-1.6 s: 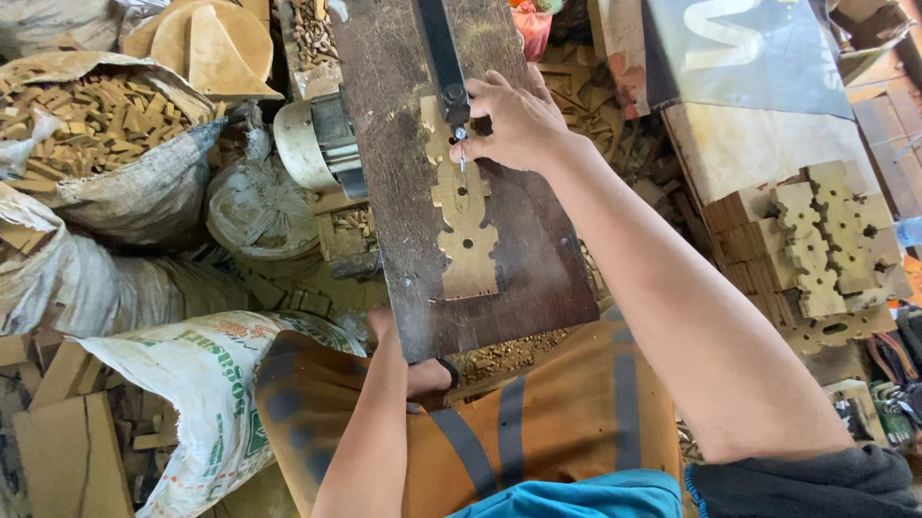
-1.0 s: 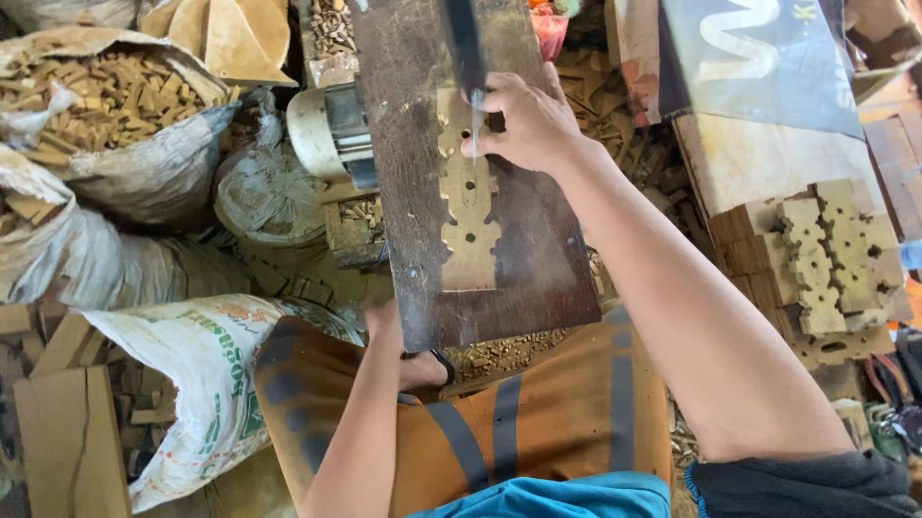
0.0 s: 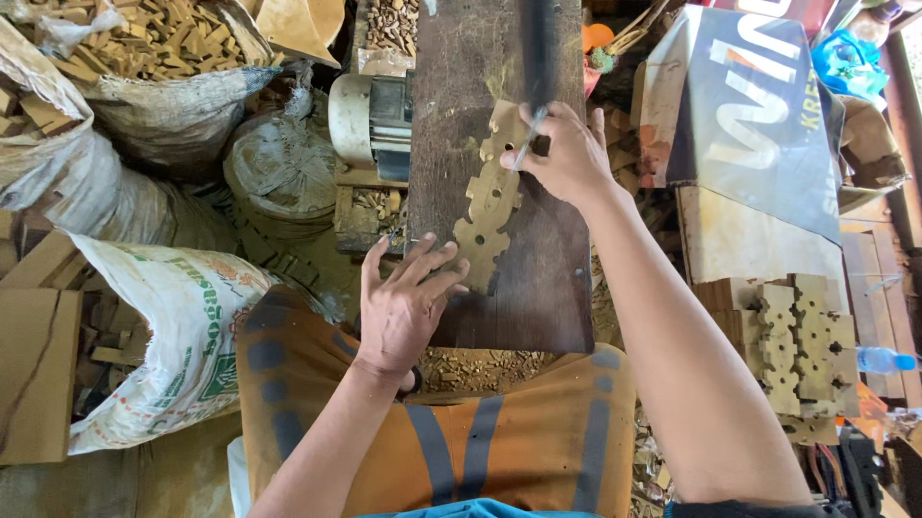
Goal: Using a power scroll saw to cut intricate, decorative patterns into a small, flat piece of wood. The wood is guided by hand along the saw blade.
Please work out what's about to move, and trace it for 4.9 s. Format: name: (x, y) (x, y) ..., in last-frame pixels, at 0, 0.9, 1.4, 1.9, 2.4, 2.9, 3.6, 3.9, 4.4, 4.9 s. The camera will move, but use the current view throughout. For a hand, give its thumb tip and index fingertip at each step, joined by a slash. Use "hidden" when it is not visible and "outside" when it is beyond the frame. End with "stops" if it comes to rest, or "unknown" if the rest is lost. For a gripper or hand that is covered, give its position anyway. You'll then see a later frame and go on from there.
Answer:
left hand: (467, 294)/(465, 277) (475, 291)/(477, 279) (475, 291)/(487, 279) (480, 291)/(488, 277) (492, 285)/(493, 275) (518, 286)/(509, 276) (546, 278)/(534, 265) (551, 276)/(540, 267) (441, 162)/(446, 136) (423, 183)/(427, 164)
right hand: (502, 163)/(520, 121) (498, 160)/(509, 120) (496, 164)/(502, 146) (493, 162)/(507, 133) (494, 155)/(501, 113) (484, 157)/(496, 104) (490, 151)/(505, 120) (541, 225)/(539, 238) (514, 277)/(531, 234) (543, 255)/(541, 215)

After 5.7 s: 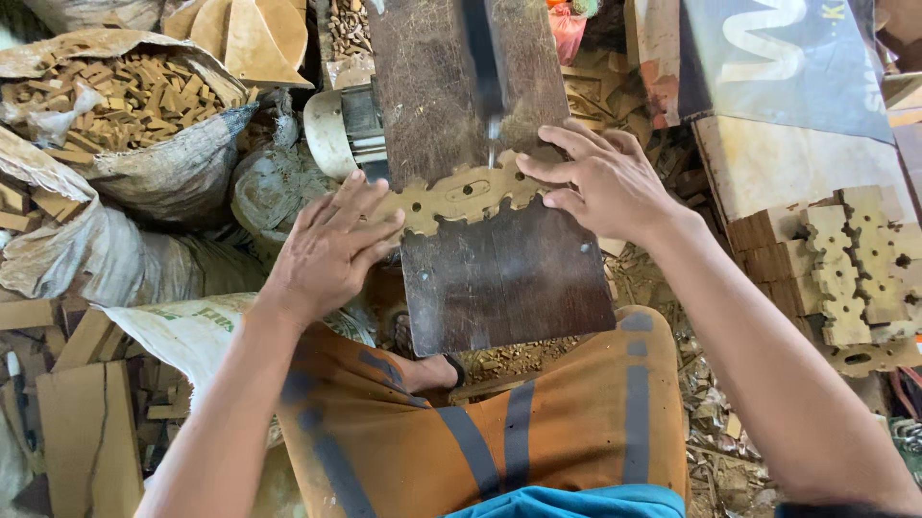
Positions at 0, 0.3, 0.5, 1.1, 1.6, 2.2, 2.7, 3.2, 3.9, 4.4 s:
notched wooden piece with oval slot: (464, 193) (465, 196) (464, 197) (468, 201) (475, 205) (479, 206) (481, 204) (484, 200) (482, 195) (481, 191)
left hand: (394, 252)/(403, 231) (387, 276)/(400, 245) (395, 281)/(404, 247) (430, 302)/(430, 268) (474, 317)/(460, 282) (507, 316)/(481, 289) (522, 310)/(493, 291) (527, 304)/(503, 282) (521, 298)/(502, 274) (519, 297)/(501, 274)
right hand: (544, 202)/(522, 175) (533, 196)/(514, 165) (513, 173)/(511, 159) (511, 160)/(497, 152) (504, 152)/(478, 137) (489, 147)/(469, 134) (480, 142)/(464, 136) (475, 144)/(463, 138) (473, 130)/(466, 139) (477, 154)/(463, 132)

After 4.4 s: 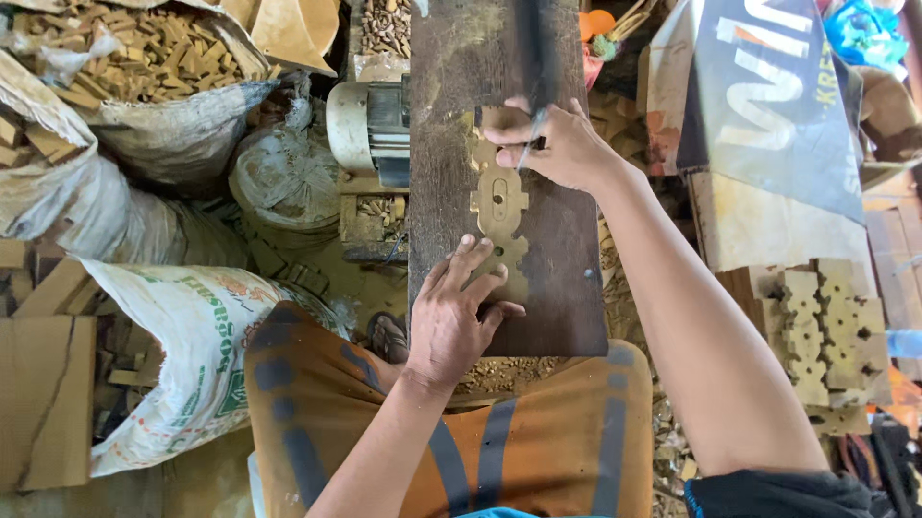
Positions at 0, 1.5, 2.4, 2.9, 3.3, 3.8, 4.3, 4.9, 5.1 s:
left hand: (518, 311)/(505, 286) (524, 299)/(505, 271) (544, 290)/(519, 267) (555, 288)/(526, 260) (563, 282)/(529, 260) (444, 230)/(475, 225) (420, 173)/(438, 150) (383, 208)/(416, 192) (388, 216)/(412, 203)
right hand: (499, 167)/(487, 144) (494, 154)/(487, 138) (486, 155)/(483, 135) (481, 147)/(475, 133) (542, 169)/(532, 175) (500, 276)/(524, 248) (524, 270)/(528, 231) (551, 250)/(540, 222) (556, 245)/(541, 212)

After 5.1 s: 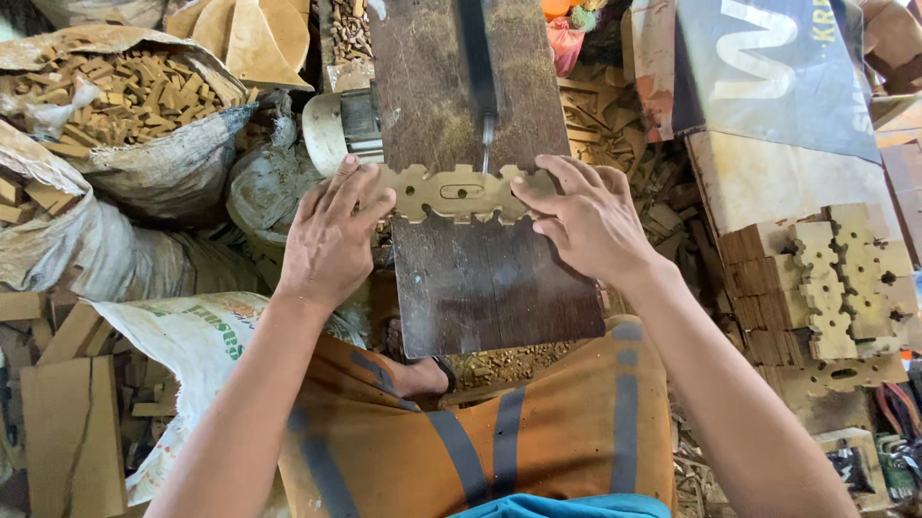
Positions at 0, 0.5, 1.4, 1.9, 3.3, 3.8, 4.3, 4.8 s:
notched wooden piece with oval slot: (461, 193) (463, 199) (468, 207) (471, 211) (474, 202) (477, 199) (477, 198) (476, 190)
left hand: (368, 225)/(391, 208) (378, 262)/(394, 243) (423, 309)/(419, 272) (458, 316)/(447, 285) (504, 306)/(485, 285) (504, 301)/(485, 280) (507, 302)/(487, 277) (504, 290)/(485, 268)
right hand: (538, 232)/(520, 200) (538, 213)/(516, 188) (512, 172)/(493, 153) (501, 160)/(488, 155) (478, 149)/(467, 137) (480, 146)/(468, 134) (478, 136)/(468, 141) (476, 131)/(465, 127)

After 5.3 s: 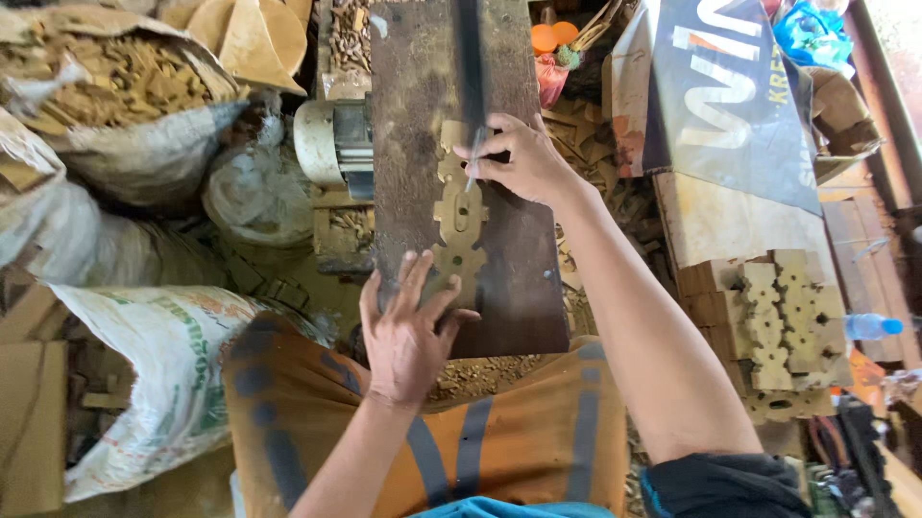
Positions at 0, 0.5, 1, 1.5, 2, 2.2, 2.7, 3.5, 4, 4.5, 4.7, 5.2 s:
notched wooden piece with oval slot: (461, 214) (456, 207) (456, 208) (463, 207) (457, 221) (456, 214) (460, 248) (458, 257) stops
left hand: (474, 319)/(459, 291) (471, 311)/(451, 282) (345, 271)/(351, 262) (367, 310)/(377, 308) (301, 146)/(293, 132) outside (625, 64)/(538, 112) (582, 106)/(544, 94) (592, 113)/(544, 101) (583, 123)/(554, 93) (580, 120)/(554, 87) (568, 126)/(555, 91)
right hand: (463, 174)/(469, 166) (451, 166)/(456, 159) (452, 181)/(462, 156) (455, 178)/(461, 156) (460, 183)/(471, 159) (472, 174)/(471, 160) (491, 208)/(499, 147) (475, 233)/(466, 218) (477, 164)/(479, 164) (490, 144)/(489, 148) (484, 171)/(483, 176) (476, 205)/(465, 192)

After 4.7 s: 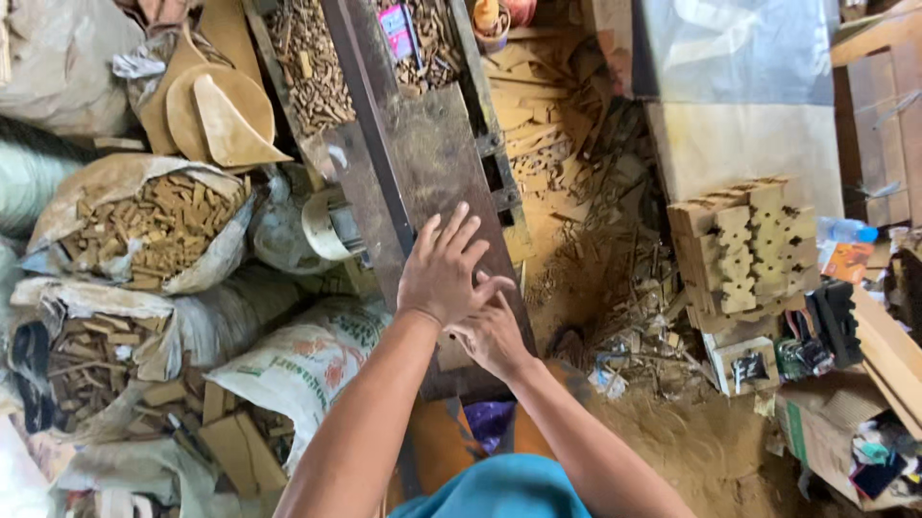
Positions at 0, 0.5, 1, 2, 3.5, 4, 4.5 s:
notched wooden piece with oval slot: (452, 351) (452, 351) (453, 328) (541, 465) (756, 320) (756, 320) hidden
notched wooden piece with round holes: (771, 242) (771, 242) (771, 242) (771, 242) (771, 242) (778, 250) (800, 270)
left hand: (504, 294)/(483, 257) (499, 290)/(486, 252) (500, 275)/(489, 239) (451, 349)/(441, 301) unknown
right hand: (448, 333)/(448, 338) (452, 334)/(442, 329) (450, 348)/(477, 317) (575, 509)/(587, 472) (779, 325)/(788, 328) (755, 285)/(786, 277) (799, 317)/(810, 315)

